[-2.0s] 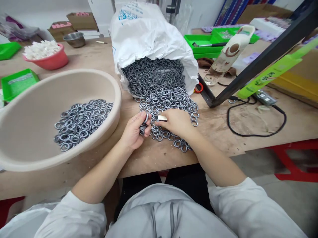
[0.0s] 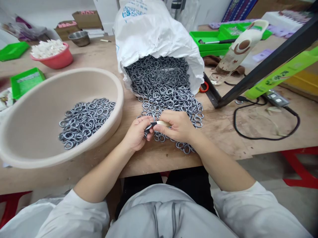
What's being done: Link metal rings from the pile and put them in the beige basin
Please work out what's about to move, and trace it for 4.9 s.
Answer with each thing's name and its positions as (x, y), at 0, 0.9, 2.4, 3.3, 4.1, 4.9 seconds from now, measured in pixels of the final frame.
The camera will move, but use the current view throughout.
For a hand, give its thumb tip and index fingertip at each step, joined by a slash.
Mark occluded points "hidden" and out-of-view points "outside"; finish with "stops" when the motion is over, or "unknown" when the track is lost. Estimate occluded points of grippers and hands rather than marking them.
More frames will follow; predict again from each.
small knife with cream handle: (160, 124) hidden (166, 115) hidden (168, 117) (167, 115)
bunch of metal rings: hidden hidden hidden hidden (158, 123) (150, 127)
left hand: (157, 119)/(154, 123) (163, 125)/(158, 130) (104, 131)/(102, 134) (153, 124)/(154, 119) (161, 123)/(157, 124) (155, 116)/(153, 128)
right hand: (153, 127)/(163, 129) (169, 100)/(179, 112) (158, 113)/(168, 121) (189, 120)/(190, 131) (160, 115)/(161, 125) (156, 115)/(159, 122)

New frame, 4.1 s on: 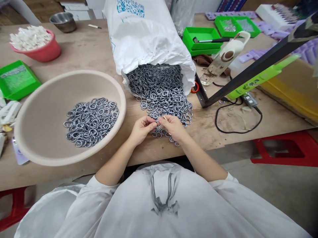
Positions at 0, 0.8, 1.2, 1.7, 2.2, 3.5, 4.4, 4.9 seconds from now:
small knife with cream handle: (164, 119) (163, 117) (155, 127) (155, 117) (163, 111) (153, 125) (156, 110) (159, 119)
bunch of metal rings: (156, 124) (150, 127) (149, 127) (149, 124) (151, 123) (148, 125) (141, 123) (150, 121)
left hand: (159, 124)/(155, 123) (154, 118)/(152, 127) (152, 118)/(149, 126) (153, 118)/(148, 127) (153, 119)/(153, 124) (150, 118)/(148, 126) (143, 112)/(144, 117) (151, 116)/(150, 122)
right hand: (158, 118)/(158, 125) (155, 118)/(157, 122) (150, 127)/(157, 132) (155, 115)/(162, 124) (155, 114)/(159, 119) (150, 126)/(158, 133) (152, 114)/(153, 116) (151, 119)/(152, 121)

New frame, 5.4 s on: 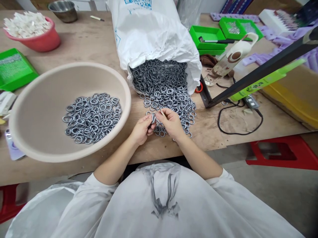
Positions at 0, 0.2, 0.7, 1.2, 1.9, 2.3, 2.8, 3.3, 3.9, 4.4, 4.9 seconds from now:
small knife with cream handle: (163, 114) (158, 121) (163, 114) (162, 109) (154, 110) (155, 110) (161, 117) (159, 124) (152, 124) (164, 118) (157, 122)
bunch of metal rings: (153, 120) (150, 121) (155, 121) (156, 123) (141, 122) (143, 123) (151, 125) (151, 126) (140, 119) (151, 125) (150, 125)
left hand: (157, 115)/(153, 122) (155, 115)/(151, 121) (159, 118)/(154, 124) (159, 118)/(154, 124) (145, 109)/(144, 114) (147, 108)/(147, 115) (156, 115)/(152, 123) (154, 116)/(152, 124) (143, 107)/(144, 109) (155, 114)/(154, 122) (154, 114)/(151, 122)
right hand: (155, 116)/(157, 116) (153, 120)/(155, 123) (159, 115)/(164, 122) (159, 111)/(165, 119) (151, 113)/(152, 111) (150, 116)/(151, 113) (154, 120)/(156, 118) (152, 126)/(161, 131) (151, 126)/(151, 124) (155, 116)/(157, 121) (153, 122)/(157, 127)

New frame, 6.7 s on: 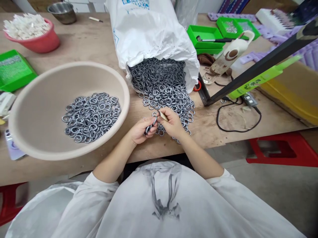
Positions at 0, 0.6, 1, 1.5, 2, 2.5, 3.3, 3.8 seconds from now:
small knife with cream handle: (162, 116) (156, 120) (167, 105) (146, 119) (161, 114) (159, 116) (158, 115) (163, 108)
bunch of metal rings: (150, 126) (148, 125) (151, 126) (137, 118) (148, 122) (150, 126) (151, 125) (144, 120)
left hand: (158, 118)/(156, 125) (155, 114)/(152, 121) (157, 115)/(152, 123) (140, 107)/(140, 110) (152, 111)/(149, 119) (156, 116)/(156, 120) (156, 117)/(153, 125) (149, 110)/(148, 114)
right hand: (156, 118)/(156, 117) (151, 122)/(157, 126) (162, 109)/(166, 118) (145, 121)/(147, 119) (149, 116)/(153, 117) (151, 120)/(153, 116) (158, 113)/(161, 122) (152, 111)/(152, 108)

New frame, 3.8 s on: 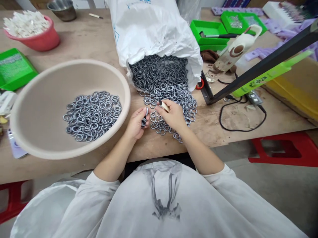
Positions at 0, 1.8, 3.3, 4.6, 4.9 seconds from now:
bunch of metal rings: (145, 119) (150, 123) (143, 119) (151, 124) (151, 125)
left hand: (150, 108)/(149, 113) (157, 114)/(154, 121) (147, 105)/(145, 114) (159, 116)/(155, 120) (159, 117)/(155, 122)

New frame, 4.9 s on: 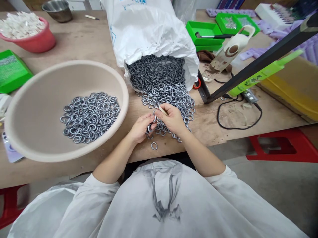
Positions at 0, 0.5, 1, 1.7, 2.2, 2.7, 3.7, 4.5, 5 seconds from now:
small knife with cream handle: (162, 110) (157, 130) (153, 145) (162, 132) (163, 126) (149, 135) (182, 119) (189, 118) (175, 123)
bunch of metal rings: (151, 125) (151, 128) (139, 118) (154, 126) hidden hidden hidden hidden hidden
single metal ring: (154, 145) (154, 145) (154, 145) (154, 145) (153, 150) (153, 155) hidden hidden (172, 125)
left hand: (158, 116)/(154, 121) (158, 119)/(154, 124) (141, 108)/(141, 106) (160, 120)/(160, 120) (156, 145)/(155, 143) (147, 154)/(148, 152) (158, 140)/(149, 148) unknown
right hand: (154, 113)/(156, 115) (157, 112)/(160, 120) (150, 146)/(151, 140) (156, 134)/(155, 119) (160, 128)/(157, 123) (147, 138)/(148, 135) (173, 119)/(175, 118) (179, 118)/(183, 118) (168, 121)/(167, 121)

